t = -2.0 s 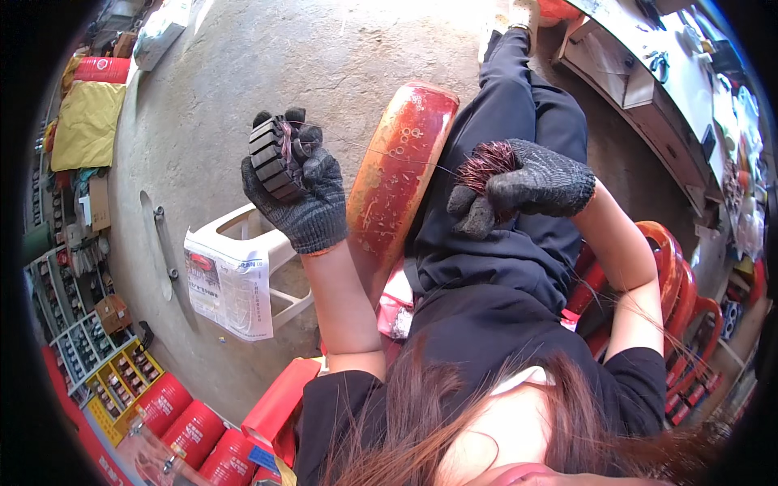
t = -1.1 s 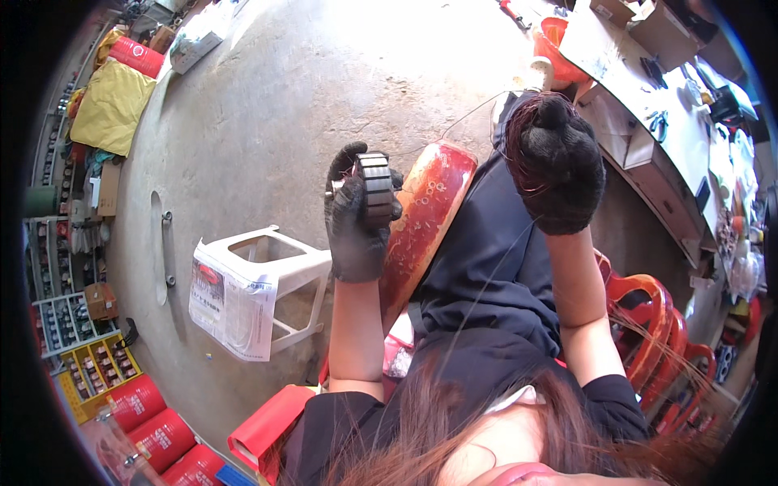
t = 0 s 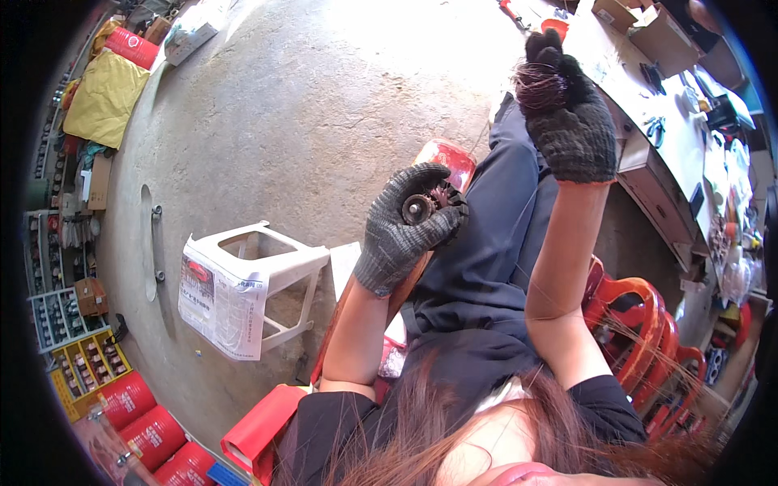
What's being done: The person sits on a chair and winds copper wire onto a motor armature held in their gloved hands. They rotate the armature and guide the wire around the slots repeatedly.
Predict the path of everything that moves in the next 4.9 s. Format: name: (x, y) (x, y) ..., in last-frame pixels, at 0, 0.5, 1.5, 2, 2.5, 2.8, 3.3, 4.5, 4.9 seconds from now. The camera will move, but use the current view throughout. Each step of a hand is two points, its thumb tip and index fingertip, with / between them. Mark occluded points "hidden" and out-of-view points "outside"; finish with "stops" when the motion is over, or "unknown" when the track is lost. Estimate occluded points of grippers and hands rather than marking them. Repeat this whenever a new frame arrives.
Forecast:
slotted metal motor armature: (433, 209) (423, 216) (412, 199) (368, 192) (392, 204) (402, 212) (407, 209) (366, 186) (414, 213)
bundle of copper wire: (541, 87) (556, 103) (523, 219) (539, 179) (495, 131) (463, 184) (479, 201) (605, 187) (596, 80)
left hand: (454, 219)/(442, 177) (444, 225)/(438, 178) (437, 205)/(422, 169) (332, 175)/(373, 151) (417, 200)/(384, 161) (424, 201)/(385, 165) (434, 213)/(400, 165) (333, 178)/(352, 158) (400, 205)/(421, 174)
right hand: (569, 61)/(550, 45) (506, 98)/(500, 69) (537, 246)/(503, 235) (586, 178)/(550, 157) (432, 148)/(422, 122) (442, 223)/(449, 206) (461, 236)/(466, 245) (620, 199)/(601, 183) (620, 70)/(611, 56)

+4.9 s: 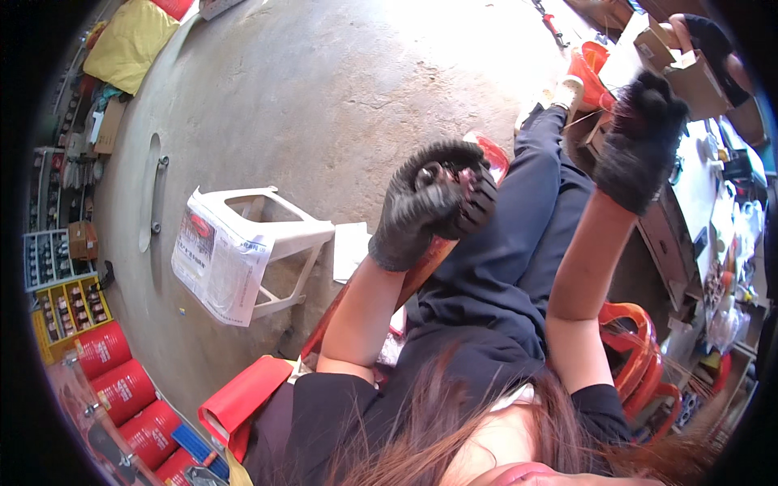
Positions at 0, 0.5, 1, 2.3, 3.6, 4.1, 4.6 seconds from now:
slotted metal motor armature: (459, 194) (453, 198) (460, 209) (422, 169) (422, 178) (463, 205) (393, 156)
bundle of copper wire: (644, 112) (526, 185) (538, 210) (576, 242) (532, 217) (605, 185) (598, 210)
left hand: (450, 183)/(471, 158) (447, 202)/(459, 151) (464, 214)/(480, 170) (397, 153)/(407, 131) (400, 156)/(419, 131) (465, 227)/(469, 160) (361, 141)/(394, 130)
right hand: (667, 109)/(662, 95) (504, 224)/(516, 206) (524, 248)/(511, 240) (551, 288)/(540, 243) (513, 273)/(516, 246) (694, 183)/(646, 152) (660, 227)/(614, 184)

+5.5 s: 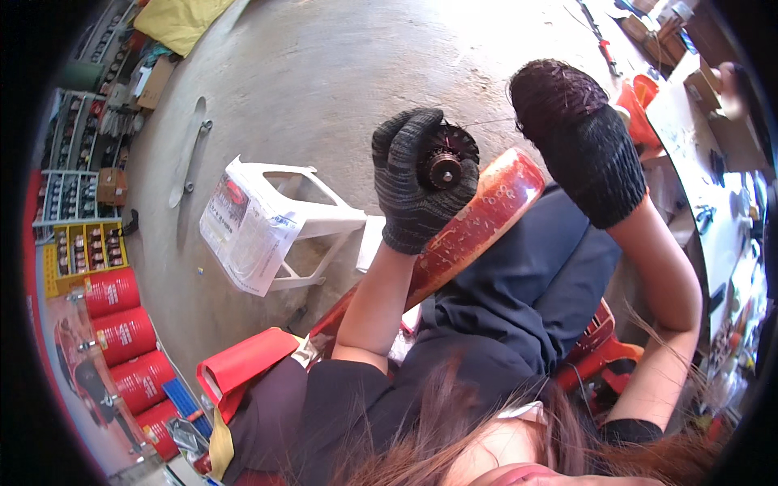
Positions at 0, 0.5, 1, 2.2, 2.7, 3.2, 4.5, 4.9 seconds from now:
slotted metal motor armature: (446, 160) (391, 139) (442, 165) (460, 184) (427, 158) (486, 188) (435, 153) (406, 155)
bundle of copper wire: (556, 95) (567, 143) (570, 89) (573, 136) (610, 111) (551, 125) (596, 137) (716, 100)
left hand: (460, 151)/(438, 118) (371, 129)/(364, 114) (423, 143)/(445, 123) (472, 182)/(464, 134) (400, 140)/(432, 130) (494, 190)/(488, 150) (413, 136)/(420, 130) (380, 140)/(402, 131)
right hand: (539, 122)/(517, 92) (539, 172)/(549, 164) (671, 92)/(546, 30) (593, 149)/(565, 142) (698, 136)/(617, 71) (524, 171)/(516, 129) (706, 217)/(634, 163) (705, 141)/(683, 85)

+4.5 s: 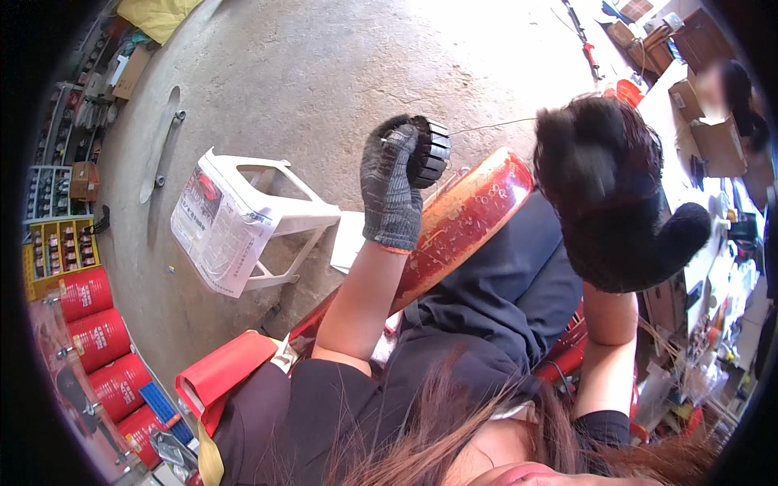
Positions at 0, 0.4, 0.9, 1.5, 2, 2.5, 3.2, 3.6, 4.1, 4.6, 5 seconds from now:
slotted metal motor armature: (424, 151) (391, 151) (433, 179) (476, 260) (469, 209) (476, 239) (477, 251) (461, 237) (487, 214) (486, 201) (477, 193)
bundle of copper wire: (602, 146) (719, 122) (584, 146) (574, 132) (591, 139) (536, 166) (561, 229) (556, 183) (575, 158) (584, 186) (584, 181)
left hand: (403, 132)/(408, 125) (364, 134)/(387, 126) (395, 158)/(445, 123) (460, 279)/(514, 226) (469, 191)/(497, 177) (472, 234)/(509, 199) (467, 275)/(515, 226) (434, 204)/(479, 191) (487, 212)/(500, 172) (503, 226)/(483, 131) (494, 207)/(474, 134)
right hand: (700, 228)/(642, 177) (704, 159)/(687, 104) (607, 141)/(561, 147) (605, 114)/(565, 95) (636, 118)/(611, 89) (513, 228)/(496, 159) (557, 258)/(542, 247) (585, 187)/(564, 202) (608, 158)/(582, 169) (568, 171)/(541, 179) (557, 172)/(538, 173)

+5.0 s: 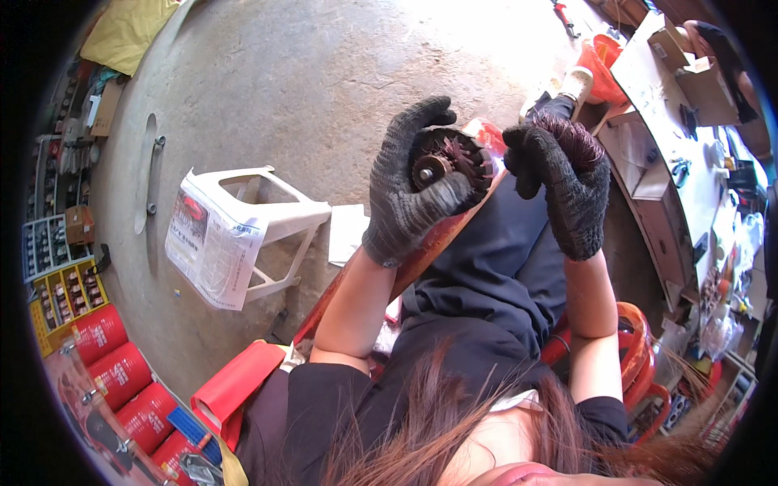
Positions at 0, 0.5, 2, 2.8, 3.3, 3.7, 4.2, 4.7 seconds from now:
slotted metal motor armature: (450, 170) (445, 165) (426, 143) (414, 137) (400, 134) (397, 134) (399, 137) (402, 127)
bundle of copper wire: (565, 141) (538, 151) (515, 159) (481, 152) (517, 143) (484, 144) (510, 158) (506, 165)
left hand: (468, 182)/(439, 108) (417, 138)/(441, 116) (412, 131)/(410, 109) (417, 132)/(395, 107) (383, 125)/(373, 106) (383, 123)/(372, 102) (351, 126)/(383, 113) (363, 118)/(393, 111)
right hand: (533, 135)/(513, 139) (503, 147)/(489, 147) (461, 160)/(468, 145) (430, 167)/(435, 149) (470, 149)/(473, 146) (436, 161)/(448, 150) (469, 164)/(469, 164) (464, 180)/(462, 174)

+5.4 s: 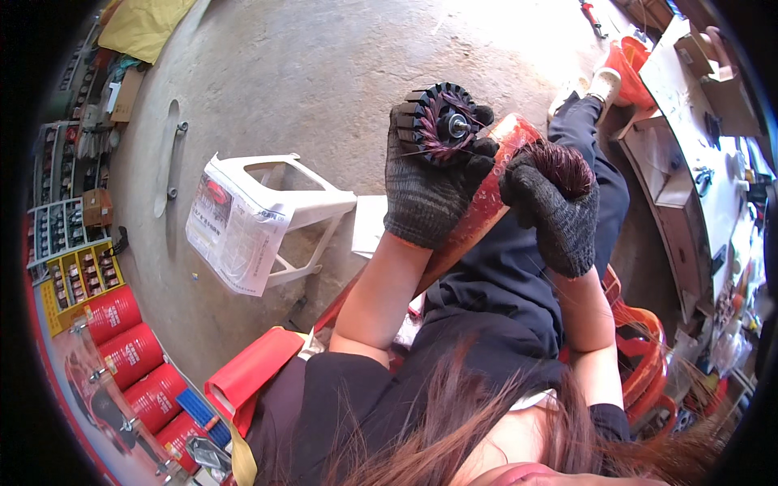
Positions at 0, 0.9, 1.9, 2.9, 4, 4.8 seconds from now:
slotted metal motor armature: (440, 124) (397, 112) (458, 124) (441, 125) (460, 127) (480, 125)
bundle of copper wire: (556, 168) (621, 163) (556, 147) (574, 173) (583, 143) (550, 141)
left hand: (406, 112)/(453, 100) (359, 111)/(406, 84) (442, 120)/(433, 83) (383, 111)/(448, 94) (443, 128)/(424, 79) (437, 130)/(429, 79)
right hand: (515, 178)/(510, 168) (599, 165)/(590, 149) (495, 141)/(506, 137) (524, 178)/(524, 174) (541, 138)/(534, 123) (515, 140)/(505, 144)

